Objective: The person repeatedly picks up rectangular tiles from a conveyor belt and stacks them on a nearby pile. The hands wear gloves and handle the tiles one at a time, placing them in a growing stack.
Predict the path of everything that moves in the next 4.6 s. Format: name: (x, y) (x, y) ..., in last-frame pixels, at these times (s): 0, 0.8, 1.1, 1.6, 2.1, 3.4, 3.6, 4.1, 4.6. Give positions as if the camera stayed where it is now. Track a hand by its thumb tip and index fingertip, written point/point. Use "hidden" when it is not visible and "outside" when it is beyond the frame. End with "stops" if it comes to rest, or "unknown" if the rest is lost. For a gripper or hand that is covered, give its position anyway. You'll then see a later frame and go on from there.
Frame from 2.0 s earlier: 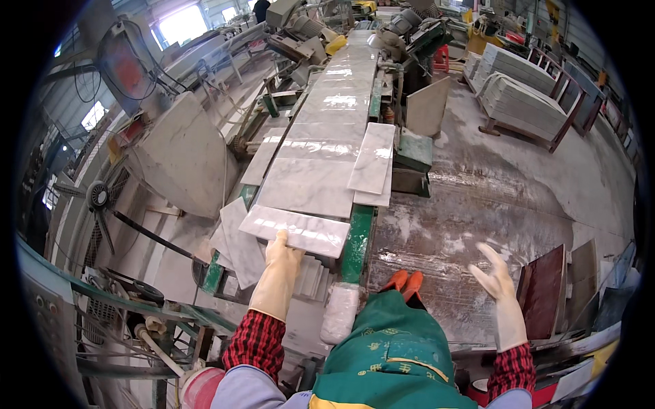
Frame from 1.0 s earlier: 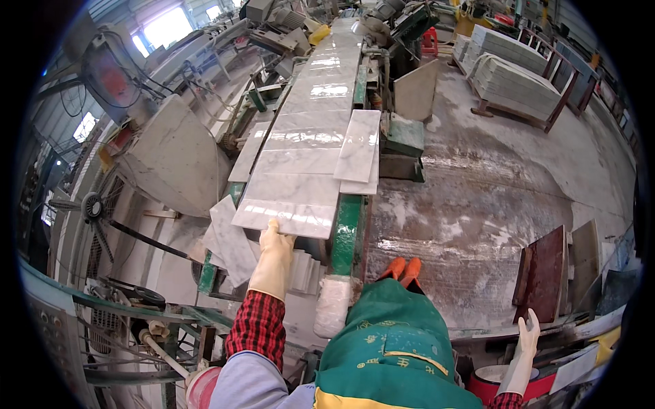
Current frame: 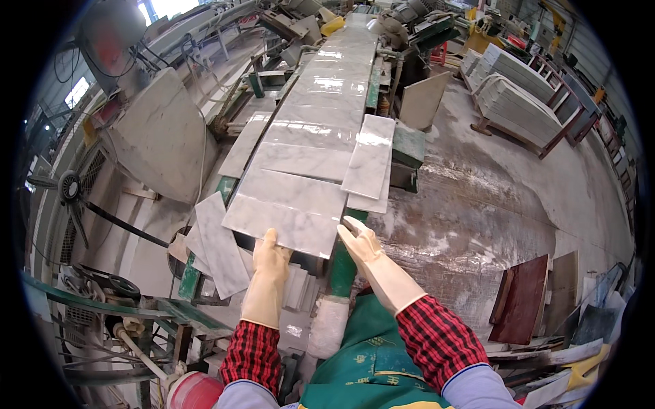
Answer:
white marble tile: (280, 225) (282, 221) (285, 218) (283, 213) (283, 211) (284, 209) (285, 209) (288, 198) (288, 198)
white marble tile: hidden hidden hidden hidden hidden hidden hidden (555, 363) (442, 231)
left hand: (272, 230)/(268, 220) (276, 225)/(271, 218) (280, 220)/(271, 215) (273, 221)/(280, 229) (269, 220)/(276, 225) (272, 217)/(273, 227) (268, 218)/(267, 225) (263, 217)/(264, 221) (395, 237)/(399, 227)
right hand: (340, 227)/(345, 218) (344, 227)/(348, 215) (380, 255)/(382, 243) (472, 308)/(473, 300) (530, 386)/(538, 385) (520, 390)/(526, 393) (520, 392)/(525, 395) (534, 373)/(543, 370) (450, 295)/(460, 248)

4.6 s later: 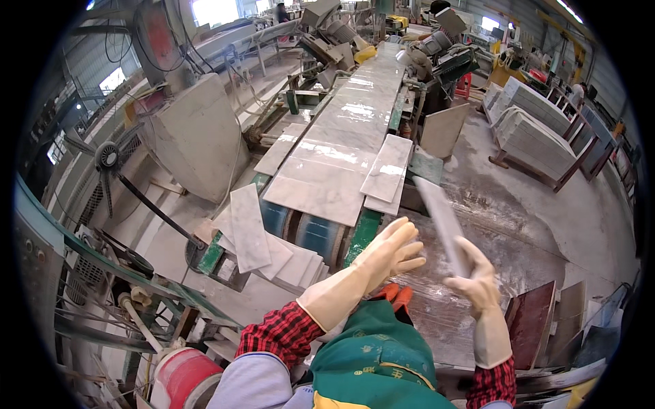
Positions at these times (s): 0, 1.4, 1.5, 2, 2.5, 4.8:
white marble tile: (443, 225) (259, 238) (260, 242) (276, 239) (304, 221) (322, 210)
left hand: (402, 224)/(407, 222) (228, 229)/(236, 230) (229, 232)/(236, 232) (244, 228)/(252, 229) (273, 218)/(276, 216) (298, 230)/(288, 228)
right hand: (448, 283)/(459, 243) (463, 356)/(468, 354) (465, 356)/(469, 354) (459, 359)/(465, 356) (458, 359)/(464, 355) (514, 394)/(528, 388)

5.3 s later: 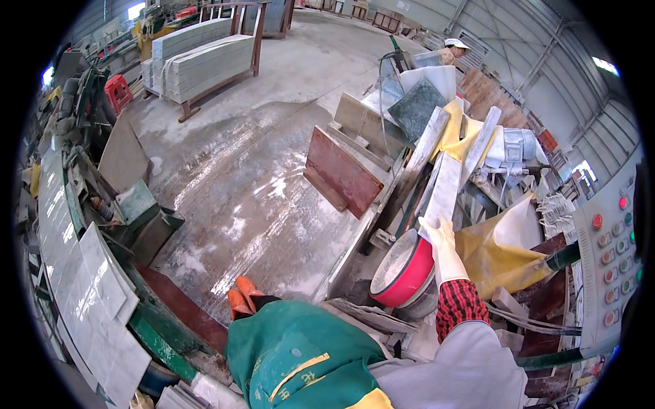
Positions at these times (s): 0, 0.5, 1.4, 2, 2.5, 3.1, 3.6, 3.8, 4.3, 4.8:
white marble tile: (119, 369) (120, 369) (110, 381) stops
white marble tile: (443, 194) (442, 189) (438, 201) (438, 204) (324, 191) (205, 246) (183, 271) (139, 292) (81, 351) (74, 378)
left hand: (150, 406)/(138, 397) (139, 390)/(136, 391) (136, 385)/(139, 387) (130, 395)/(118, 399) outside outside (146, 401)/(127, 405) (141, 343)/(141, 334) (106, 369)/(100, 360) unknown
right hand: (419, 222)/(442, 214) (416, 225)/(442, 213) (425, 219)/(428, 213) (421, 204)/(425, 196) (338, 222)/(340, 196) (249, 282)/(228, 241) (232, 303)/(205, 267) (191, 325)/(160, 289) (114, 368)/(97, 362) (165, 252)/(150, 231)

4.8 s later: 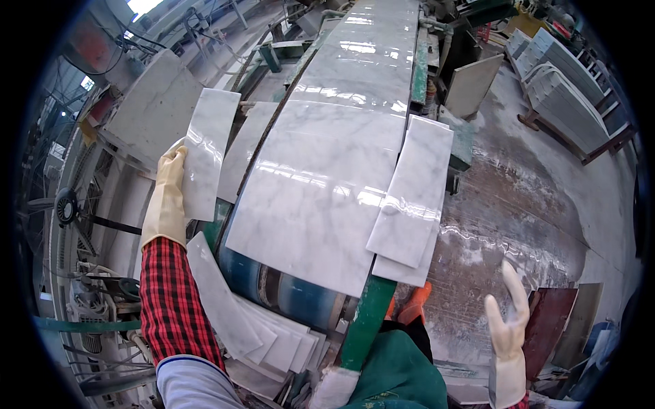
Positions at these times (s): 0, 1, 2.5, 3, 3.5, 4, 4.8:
white marble tile: (207, 151) (244, 145) (240, 153) (245, 144) stops
left hand: (184, 146)/(186, 145) (227, 154)/(230, 139) (227, 186)/(208, 170) (236, 177)/(219, 163) (229, 174)/(218, 159) (224, 177)/(209, 165) (217, 176)/(205, 167)
right hand: (491, 301)/(506, 269) (482, 316)/(487, 297) (529, 408)/outside (531, 405)/(544, 407) (531, 405)/(544, 407) (533, 404)/(547, 405) (535, 405)/(551, 405)

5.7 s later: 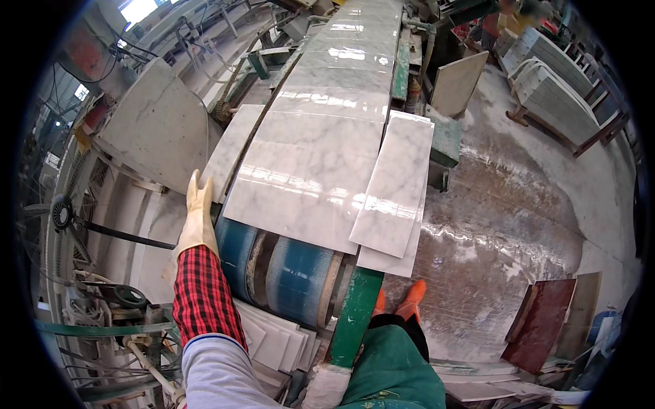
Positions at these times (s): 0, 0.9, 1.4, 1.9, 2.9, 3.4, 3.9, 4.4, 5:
white marble tile: hidden (459, 273) (268, 302) (276, 244) (279, 251) (275, 250) (281, 244) stops
left hand: (209, 178)/(196, 170) (306, 281)/(314, 262) (277, 279)/(278, 265) (275, 241)/(272, 233) (277, 243)/(283, 265) (287, 244)/(283, 245) (300, 256)/(275, 241) stops

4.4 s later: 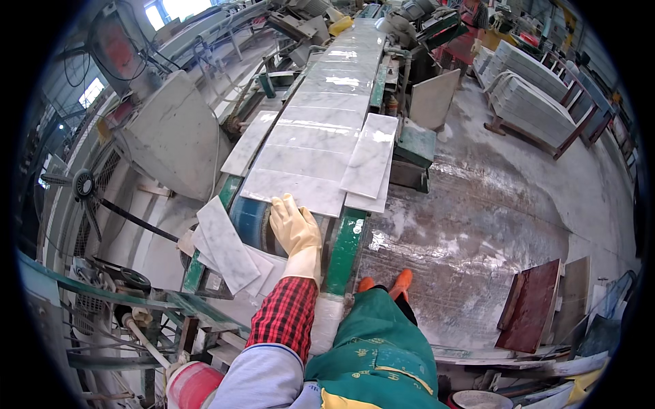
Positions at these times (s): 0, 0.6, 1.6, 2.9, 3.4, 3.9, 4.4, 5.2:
white marble tile: (293, 191) (294, 190) (296, 178) stops
white marble tile: hidden hidden hidden hidden hidden (555, 383) (440, 214) (279, 206)
left hand: (304, 208)/(288, 196) (304, 206)/(288, 194) (303, 204)/(292, 191) (306, 197)/(295, 184) (306, 196)/(297, 183) (302, 192)/(293, 181) (432, 235)/(434, 224) (271, 211)/(270, 207)
right hand: outside/(524, 406) outside/(522, 407) outside outside (509, 406)/outside (540, 383)/(550, 380) (451, 286)/(458, 247) (480, 314)/(492, 301)

